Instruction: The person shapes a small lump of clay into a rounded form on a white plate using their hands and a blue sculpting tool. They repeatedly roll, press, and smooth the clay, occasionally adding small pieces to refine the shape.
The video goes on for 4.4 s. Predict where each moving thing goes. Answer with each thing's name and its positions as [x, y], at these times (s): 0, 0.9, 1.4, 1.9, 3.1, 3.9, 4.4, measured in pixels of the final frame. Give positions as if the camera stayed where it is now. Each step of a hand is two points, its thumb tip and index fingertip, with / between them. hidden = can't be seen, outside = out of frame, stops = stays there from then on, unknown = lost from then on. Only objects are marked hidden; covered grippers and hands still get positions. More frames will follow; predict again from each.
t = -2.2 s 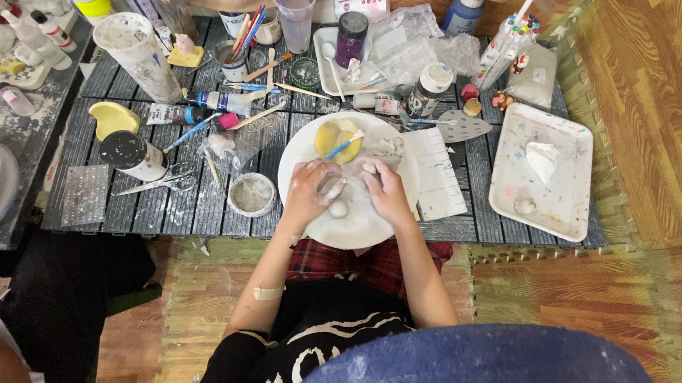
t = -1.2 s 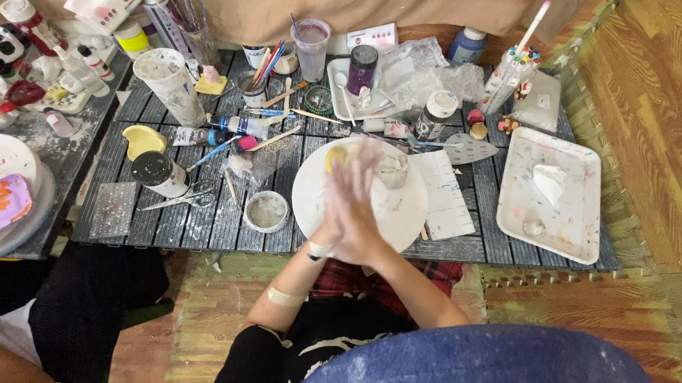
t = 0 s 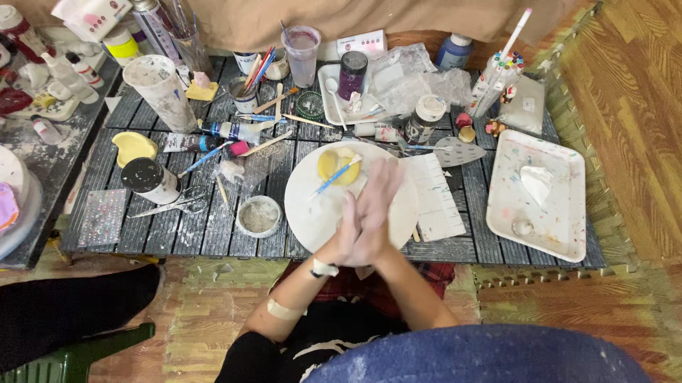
small piece of pale clay: hidden hidden [360, 202] [359, 201] hidden hidden [348, 217]
left hand: [348, 195]/[379, 165] [358, 207]/[364, 179] [365, 212]/[362, 195] [359, 211]/[361, 192] [357, 223]/[358, 204] [352, 224]/[353, 205] [354, 226]/[352, 204]
right hand: [350, 208]/[383, 162] [355, 205]/[358, 190] [360, 212]/[357, 196] [359, 219]/[359, 192] [352, 225]/[346, 211] [348, 228]/[344, 215] [355, 212]/[341, 208]

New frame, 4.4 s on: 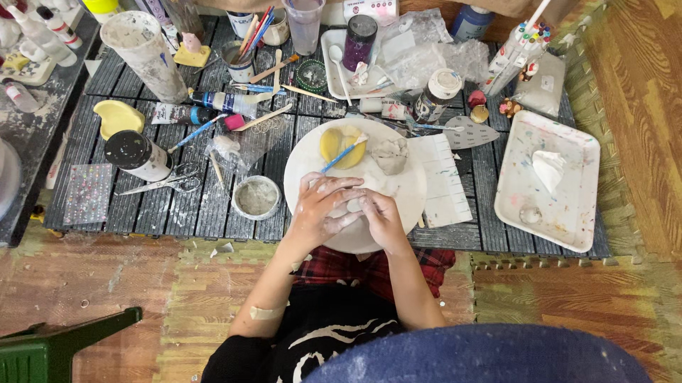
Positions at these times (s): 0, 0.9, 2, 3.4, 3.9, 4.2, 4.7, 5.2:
blue sculpting tool with white tips: [342, 155] [342, 155] [342, 155] [342, 155] [402, 185] [391, 189] [377, 194] [383, 191]
small piece of pale clay: [355, 204] [355, 195] [356, 203] hidden [374, 202] hidden hidden hidden
left hand: [362, 215]/[361, 192] [352, 209]/[349, 186] [355, 210]/[342, 175] [318, 189]/[310, 184] [359, 233]/[342, 186] [355, 226]/[346, 198] [351, 227]/[347, 198] [350, 225]/[346, 197]
right hand: [361, 197]/[347, 192] [358, 204]/[357, 175] [363, 204]/[365, 196] [373, 209]/[375, 198] [393, 181]/[386, 174] [380, 192]/[377, 190] [372, 196]/[366, 196] [376, 194]/[371, 192]

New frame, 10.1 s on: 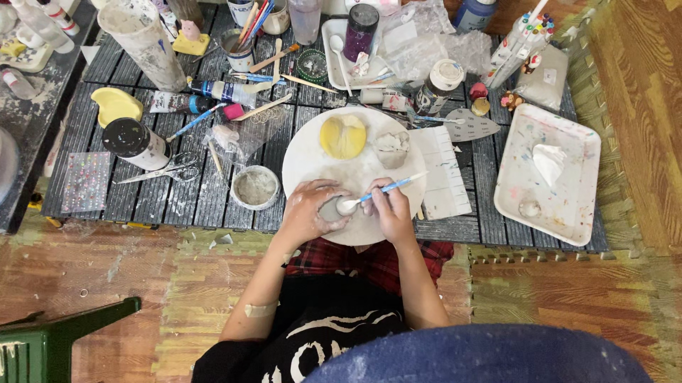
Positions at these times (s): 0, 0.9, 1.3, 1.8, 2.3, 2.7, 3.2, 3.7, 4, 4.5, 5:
blue sculpting tool with white tips: [385, 189] [401, 186] [399, 189] [388, 192] [393, 192] [392, 210] [382, 227] [381, 229] [387, 227] [397, 218] [418, 207]
right hand: [376, 190]/[370, 190] [395, 184]/[388, 185] [390, 188]/[384, 188] [375, 194]/[370, 193] [381, 192]/[375, 192] [376, 206]/[371, 201] [366, 219]/[365, 213] [362, 219]/[360, 213] [368, 217]/[367, 215] [378, 213]/[374, 214] [402, 201]/[398, 197]

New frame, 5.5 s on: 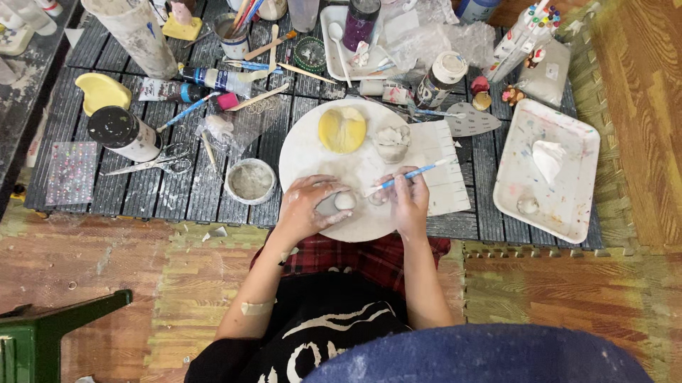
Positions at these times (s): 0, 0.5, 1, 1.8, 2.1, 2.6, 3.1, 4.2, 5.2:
blue sculpting tool with white tips: [405, 177] [397, 182] [389, 189] [361, 155] stops
small piece of pale clay: [377, 197] hidden hidden hidden [391, 194] [361, 182] [353, 189] [349, 194] [341, 192]
smooth gray clay ball: [344, 201] [343, 200] [344, 202] [356, 182] [349, 178] stops
left hand: [349, 215]/[345, 189] [350, 215]/[346, 189] [350, 216]/[347, 188] [364, 198]/[355, 170] [361, 200]/[350, 162] [355, 195]/[353, 179] [351, 197]/[346, 184] [342, 201]/[341, 191] [340, 196]/[340, 182]
right hand: [399, 176]/[397, 174] [386, 185]/[388, 181] [376, 195]/[375, 189] [381, 172]/[388, 158] [381, 199]/[393, 185] [361, 185]/[368, 168] [355, 190]/[355, 180] [353, 196]/[354, 193] [344, 205]/[350, 189]

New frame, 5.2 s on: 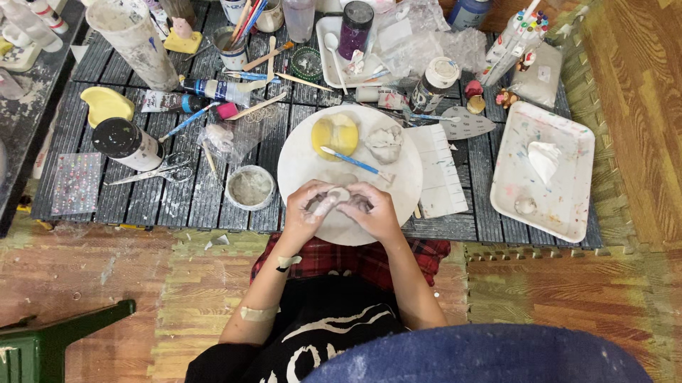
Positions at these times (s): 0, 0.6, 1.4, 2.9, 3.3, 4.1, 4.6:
small piece of pale clay: [338, 195] [342, 196] [343, 197] [341, 192] [341, 193] [342, 198] [387, 190]
left hand: [337, 198]/[337, 185] [336, 202]/[330, 184] [338, 203]/[332, 187] [336, 203]/[322, 169] [333, 199]/[321, 172] [337, 202]/[335, 193] [339, 201]/[339, 188]
right hand: [342, 208]/[347, 192] [343, 207]/[346, 192] [350, 196]/[351, 192] [350, 196]/[351, 191] [348, 197]/[348, 190] [349, 198]/[349, 191] [399, 180]/[392, 178]

